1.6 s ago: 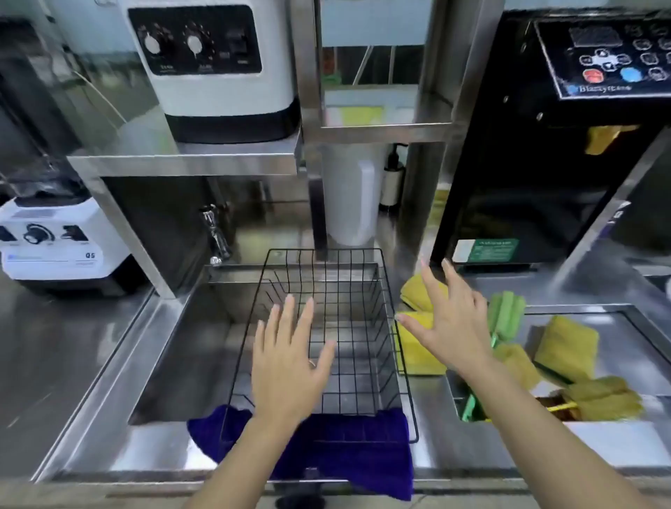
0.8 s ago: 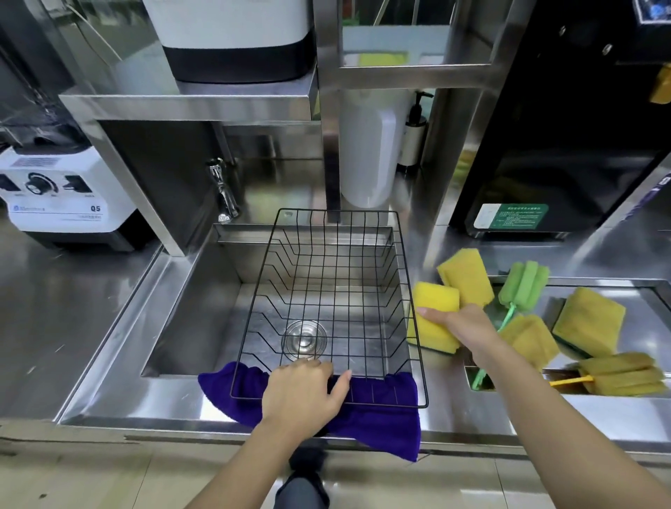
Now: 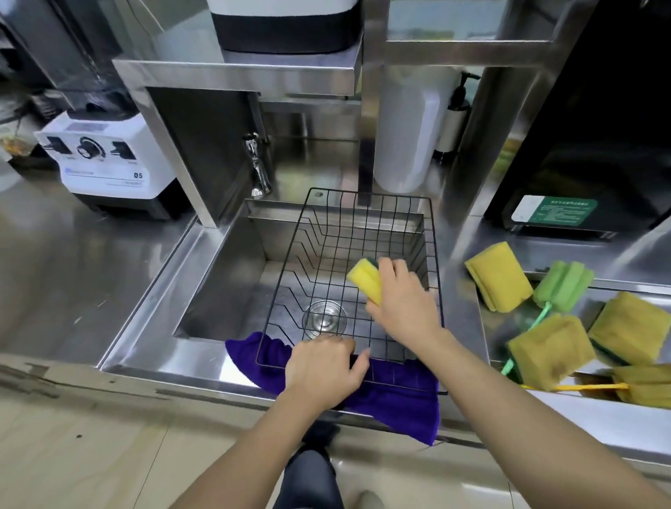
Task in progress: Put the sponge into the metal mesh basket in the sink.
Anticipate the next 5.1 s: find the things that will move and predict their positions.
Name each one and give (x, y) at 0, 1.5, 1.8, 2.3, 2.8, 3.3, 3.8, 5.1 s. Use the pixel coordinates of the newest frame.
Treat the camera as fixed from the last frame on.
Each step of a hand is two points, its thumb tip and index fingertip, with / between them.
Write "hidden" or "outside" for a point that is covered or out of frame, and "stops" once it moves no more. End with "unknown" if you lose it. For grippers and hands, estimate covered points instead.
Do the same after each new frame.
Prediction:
yellow sponge with dark green scouring pad: (367, 280) (317, 325) (323, 327) stops
yellow sponge with green scouring pad: (551, 351) (551, 351) (551, 351) (551, 351) (560, 338) (451, 276) (353, 257) (326, 291)
left hand: (368, 345)/(347, 360) (364, 349)/(345, 358) (422, 373)/(388, 373) (459, 374)/(425, 370) (458, 375)/(423, 368) (424, 358)/(399, 358) (363, 346)/(342, 346) (358, 342)/(337, 344)
right hand: (368, 299)/(378, 262) (341, 325)/(323, 305) (376, 289)/(368, 278) (537, 313)/(592, 329) (556, 301)/(583, 296) (474, 269)/(484, 247) (389, 267)/(395, 261) (344, 286)/(348, 281)

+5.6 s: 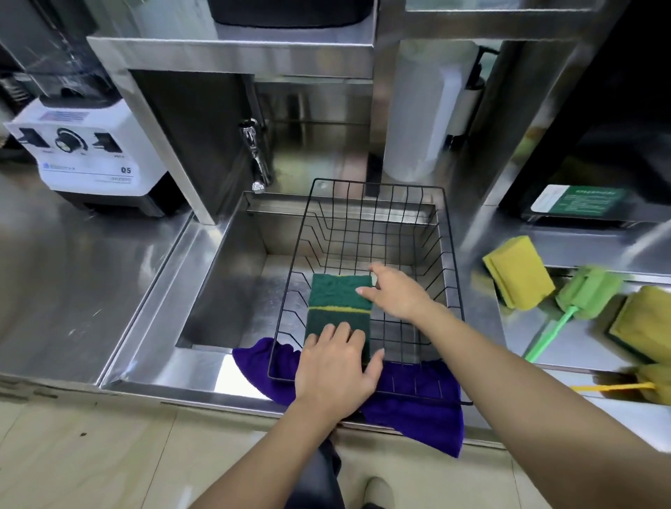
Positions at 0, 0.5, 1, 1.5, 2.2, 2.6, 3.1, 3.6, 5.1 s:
yellow sponge with green scouring pad: (519, 272) (519, 272) (525, 263) (438, 216) (359, 241) (344, 257) stops
yellow sponge with green scouring pad: (645, 323) (645, 323) (645, 323) (645, 323) (645, 323) (645, 323) (645, 323) (645, 323) (510, 240)
left hand: (380, 350)/(355, 352) (463, 378)/(424, 366) (460, 376)/(421, 372) (455, 371)/(419, 366) (404, 358)/(369, 360) (403, 360)/(370, 362) (397, 356)/(369, 367) (498, 392)/(450, 376) (463, 381)/(416, 363)
right hand: (357, 286)/(366, 268) (489, 252)/(517, 216) (500, 252)/(536, 219) (434, 224)/(445, 194) (365, 240)/(369, 237) (353, 262)/(352, 239) (368, 254)/(379, 228) (537, 243)/(540, 224) (525, 243)/(533, 236)

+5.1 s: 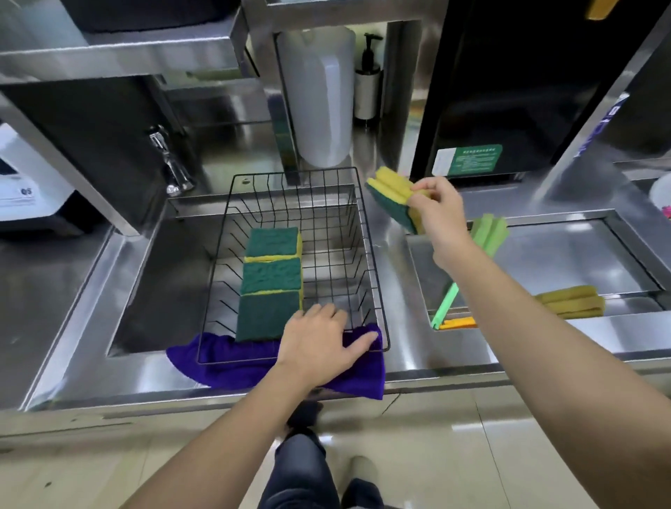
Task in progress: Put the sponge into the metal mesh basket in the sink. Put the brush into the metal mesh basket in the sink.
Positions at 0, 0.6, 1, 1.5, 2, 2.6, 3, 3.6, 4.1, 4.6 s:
yellow sponge with green scouring pad: (395, 199) (299, 205) (300, 209) (300, 206) (278, 217) stops
green sponge brush with green handle: (478, 252) (478, 252) (478, 252) (478, 252) (478, 252) (478, 252) (478, 252) (477, 261) (474, 157) (323, 232)
left hand: (374, 331)/(340, 327) (345, 327)/(314, 327) (342, 330)/(313, 328) (341, 329)/(312, 333) (343, 331)/(315, 333) (340, 329)/(311, 338) (351, 319)/(324, 321) (393, 331)/(361, 334) (384, 336)/(352, 334) (356, 335)/(327, 334)
right hand: (410, 201)/(411, 192) (312, 191)/(308, 187) (317, 191)/(314, 207) (301, 201)/(319, 192) (281, 213)/(300, 209) (300, 213)/(301, 209) (405, 192)/(403, 189) (452, 276)/(458, 285) (444, 173)/(442, 190) (317, 248)/(322, 263)

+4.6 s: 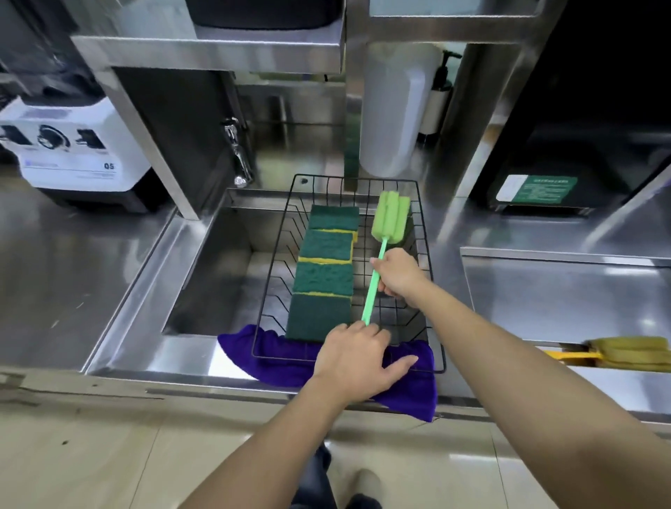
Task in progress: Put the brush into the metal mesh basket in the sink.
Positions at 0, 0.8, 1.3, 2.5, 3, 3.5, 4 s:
green sponge brush with green handle: (385, 242) (367, 262) stops
yellow sponge brush with orange handle: (598, 355) (598, 355) (598, 355) (491, 211) (412, 236) (399, 257) (396, 260)
left hand: (413, 353)/(379, 346) (415, 349)/(386, 343) (461, 360)/(424, 346) (453, 358)/(416, 352) (425, 349)/(391, 351) stops
right hand: (373, 258)/(378, 273) (372, 255)/(381, 265) (492, 301)/(502, 300) (496, 216)/(482, 207) (414, 296)/(400, 282) (401, 311)/(399, 316) (395, 313)/(391, 311)

